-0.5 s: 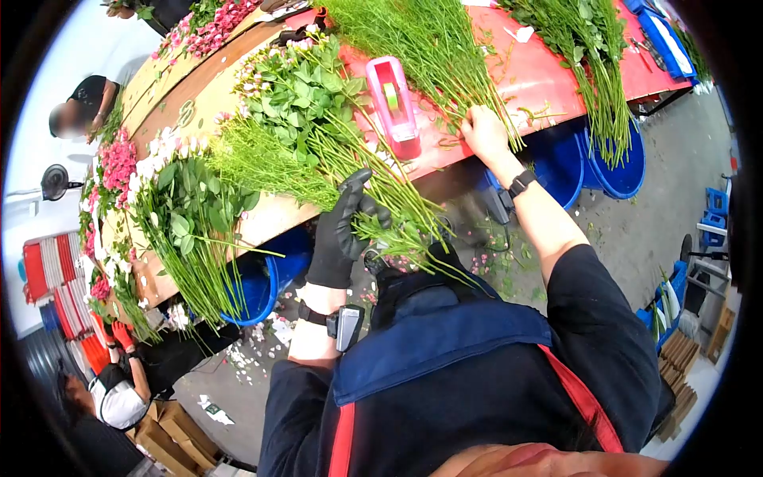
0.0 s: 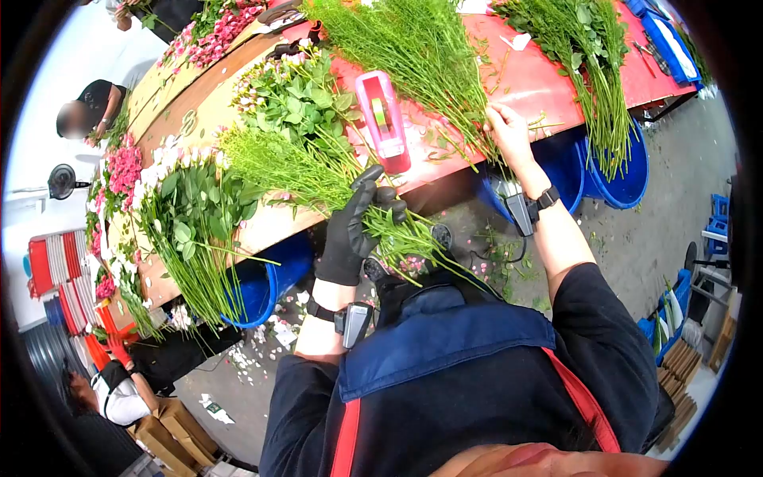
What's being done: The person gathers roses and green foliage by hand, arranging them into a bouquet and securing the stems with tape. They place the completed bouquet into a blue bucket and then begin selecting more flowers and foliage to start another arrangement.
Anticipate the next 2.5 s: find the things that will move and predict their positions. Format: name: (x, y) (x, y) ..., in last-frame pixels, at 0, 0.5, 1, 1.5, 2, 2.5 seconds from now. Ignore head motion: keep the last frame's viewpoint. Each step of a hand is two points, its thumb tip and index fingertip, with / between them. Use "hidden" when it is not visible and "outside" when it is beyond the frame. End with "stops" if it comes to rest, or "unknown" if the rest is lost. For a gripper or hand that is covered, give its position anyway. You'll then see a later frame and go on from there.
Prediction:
bunch of feathery green foliage: (324, 185) (318, 185) (322, 200) (253, 222) (201, 277) (198, 259)
green foliage sprig: (467, 66) (506, 62) hidden hidden hidden hidden
left hand: (363, 186)/(377, 171) (362, 184)/(376, 165) (351, 201)/(365, 185) (262, 270)/(263, 251) (228, 280)/(238, 271) (222, 264)/(239, 253)
right hand: (487, 109)/(482, 106) (520, 126)/(513, 113) (433, 266)/(430, 239) (321, 279)/(336, 262) (276, 277)/(289, 260) (332, 155)/(348, 150)

